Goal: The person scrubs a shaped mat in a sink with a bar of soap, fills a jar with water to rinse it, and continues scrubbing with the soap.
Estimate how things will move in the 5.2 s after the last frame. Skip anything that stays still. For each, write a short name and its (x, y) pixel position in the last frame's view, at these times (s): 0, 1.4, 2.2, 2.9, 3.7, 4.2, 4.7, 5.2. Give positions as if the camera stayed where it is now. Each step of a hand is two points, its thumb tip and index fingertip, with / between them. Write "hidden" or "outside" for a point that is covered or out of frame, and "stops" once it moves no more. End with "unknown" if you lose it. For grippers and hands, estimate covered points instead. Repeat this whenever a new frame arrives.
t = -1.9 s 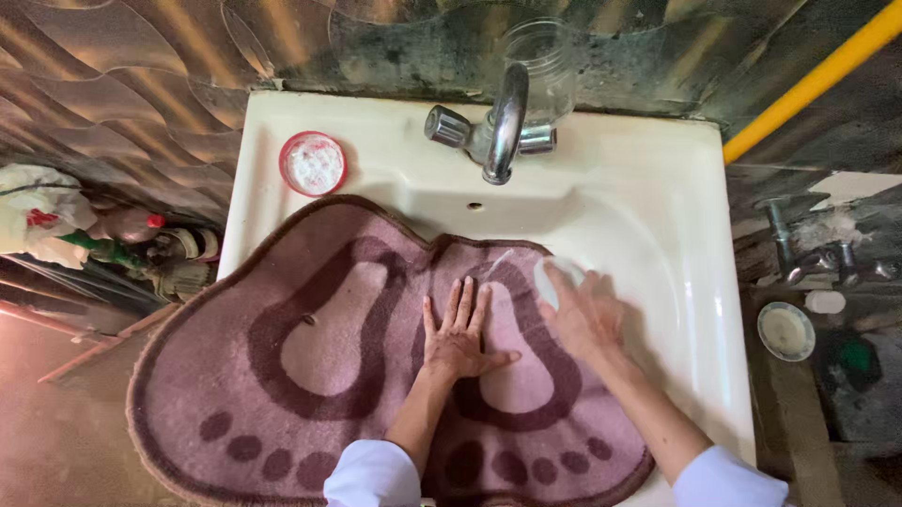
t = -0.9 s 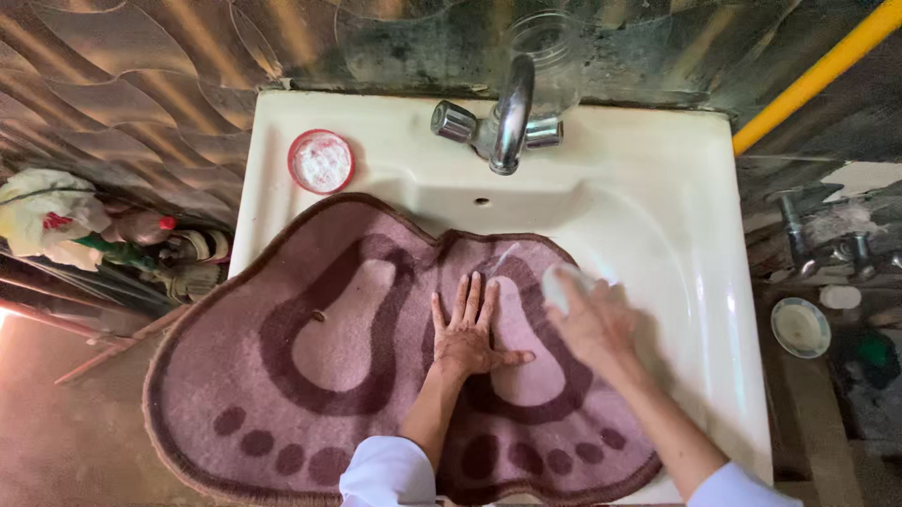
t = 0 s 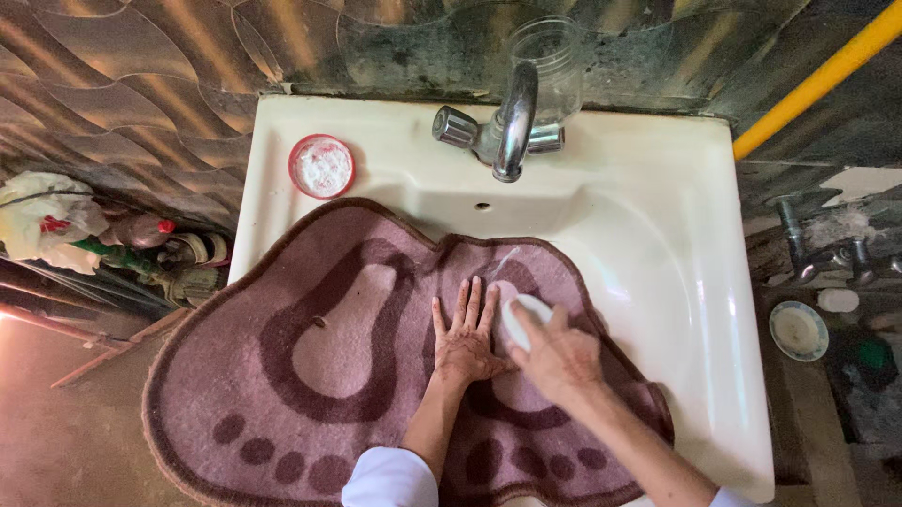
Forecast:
white oval scrub brush: (530, 325) (539, 301) (500, 261) (553, 262) (518, 314) (533, 322) (596, 291) (579, 302)
left hand: (521, 360)/(492, 277) (539, 368)/(492, 284) (507, 346)/(470, 255) (510, 346)/(467, 255) (510, 358)/(472, 268) (514, 356)/(473, 269) (519, 346)/(474, 275) (480, 304)/(480, 263)
right hand: (511, 350)/(515, 303) (516, 317)/(515, 268) (484, 280)/(484, 238) (534, 277)/(542, 238) (502, 344)/(499, 297) (514, 351)/(511, 307) (573, 307)/(581, 264) (522, 292)/(523, 261)

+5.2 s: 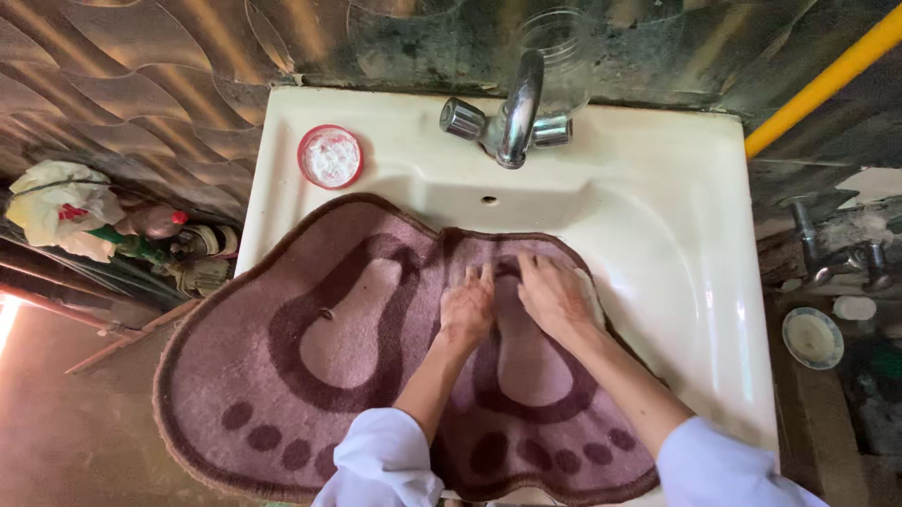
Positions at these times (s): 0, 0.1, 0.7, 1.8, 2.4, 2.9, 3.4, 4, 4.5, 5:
pink footprint-pattern mat: (416, 355) (415, 355) (413, 363) (414, 310) (414, 311) (413, 311) (417, 318) (423, 309) stops
white oval scrub brush: (586, 299) (586, 299) (586, 299) (586, 299) (563, 247) (552, 340) (550, 319) (547, 310) (533, 328) (551, 328)
left hand: (484, 300)/(485, 259) (488, 293)/(484, 249) (491, 276)/(473, 235) (489, 274)/(471, 212) (521, 335)/(506, 275) (532, 419)/(499, 324) (544, 375)/(511, 300) (515, 386)/(491, 320) (517, 372)/(493, 311) (524, 398)/(494, 312)
right hand: (526, 288)/(529, 258) (525, 281)/(514, 244) (522, 273)/(534, 244) (520, 245)/(533, 204) (555, 263)/(589, 225) (539, 319)/(539, 300) (532, 338)/(544, 283) (528, 335)/(539, 271) (512, 346)/(520, 289) (534, 330)/(535, 292)

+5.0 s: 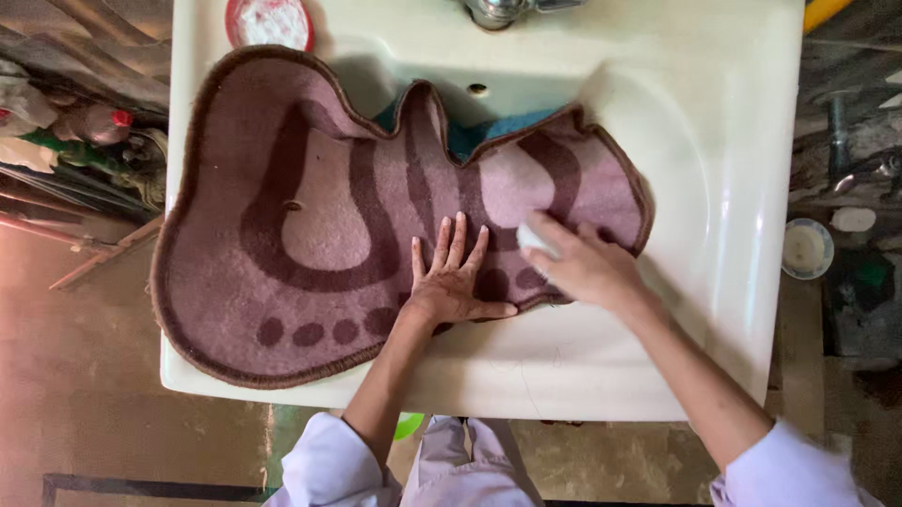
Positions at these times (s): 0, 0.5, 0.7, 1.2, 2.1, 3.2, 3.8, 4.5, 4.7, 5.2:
white oval scrub brush: (545, 246) (583, 231) (528, 289) (547, 279) (523, 273) (532, 282) (554, 266) (564, 272) stops
clear plastic jar: outside outside outside outside outside outside outside outside outside (511, 108)
left hand: (512, 320)/(482, 229) (506, 309)/(486, 230) (488, 305)/(487, 227) (497, 306)/(487, 231) (491, 304)/(486, 227) (495, 303)/(485, 226) (501, 300)/(486, 230) (561, 156)/(538, 79) (558, 161)/(526, 73) (541, 179)/(446, 91)
right hand: (526, 249)/(530, 206) (558, 252)/(570, 205) (510, 318)/(500, 266) (526, 306)/(523, 256) (518, 292)/(516, 247) (510, 301)/(503, 249) (530, 292)/(534, 233) outside outside (511, 152)/(538, 131)

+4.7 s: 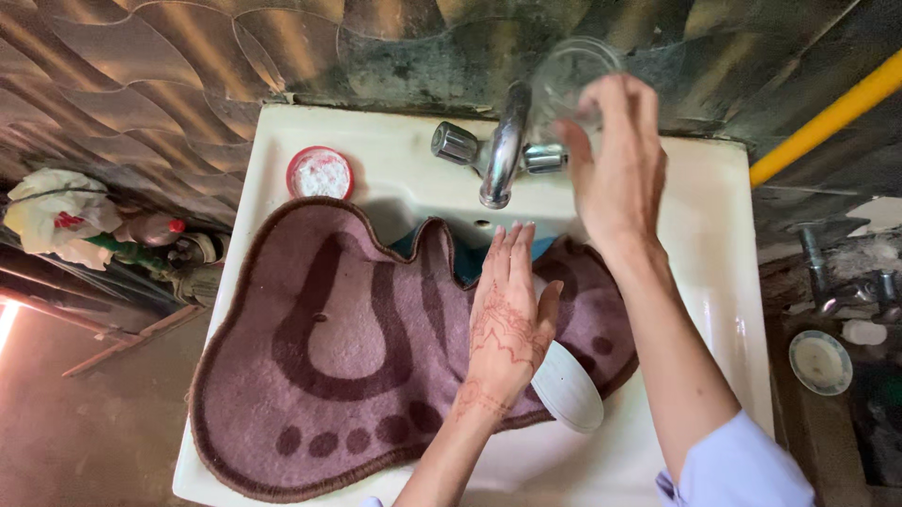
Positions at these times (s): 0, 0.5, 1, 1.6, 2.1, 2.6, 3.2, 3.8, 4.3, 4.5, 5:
clear plastic jar: (574, 90) (513, 254) (494, 278) (498, 272) (499, 274) (493, 275) (482, 290) (483, 285) (483, 282) (484, 281) (493, 278)
left hand: (551, 291)/(523, 226) (538, 306)/(461, 238) (522, 308)/(452, 248) (526, 302)/(464, 237) (530, 304)/(468, 241) (525, 303)/(457, 245) (509, 317)/(448, 259) (510, 309)/(452, 251) (511, 309)/(449, 255) (515, 305)/(453, 251) (525, 301)/(459, 243)
right hand: (566, 121)/(587, 100) (512, 286)/(533, 271) (550, 162)/(582, 125) (568, 177)/(571, 179) (538, 153)/(536, 154) (529, 177)/(539, 129) (491, 255)/(473, 256) (489, 245)/(474, 246) (525, 228)/(502, 229) (542, 207)/(524, 187) (556, 167)/(537, 138)

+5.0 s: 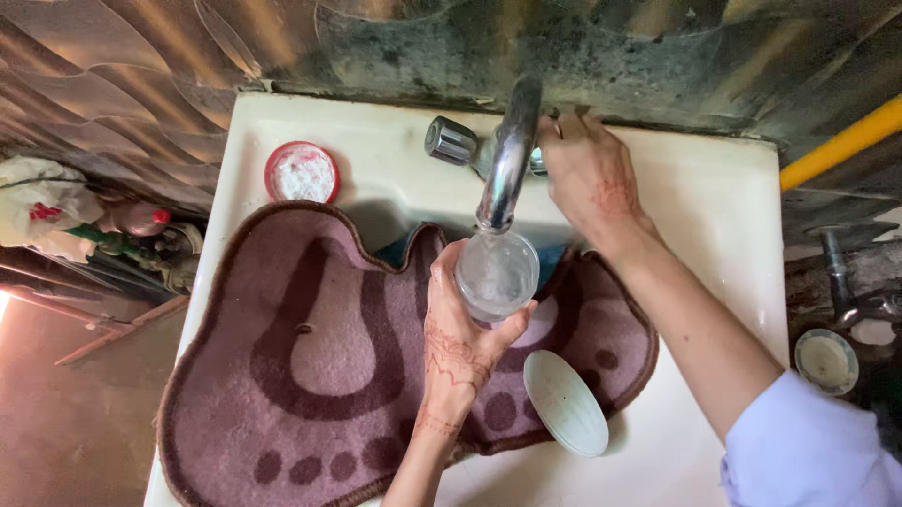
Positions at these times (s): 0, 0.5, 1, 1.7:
clear plastic jar: (496, 279) (496, 270) (493, 274) (503, 321)
left hand: (530, 309)/(459, 242) (528, 301)/(460, 235) (528, 301)/(462, 237) (530, 360)/(471, 282)
right hand: (569, 158)/(550, 125) (563, 147)/(558, 110) (571, 172)/(567, 156) (558, 222)/(560, 146)

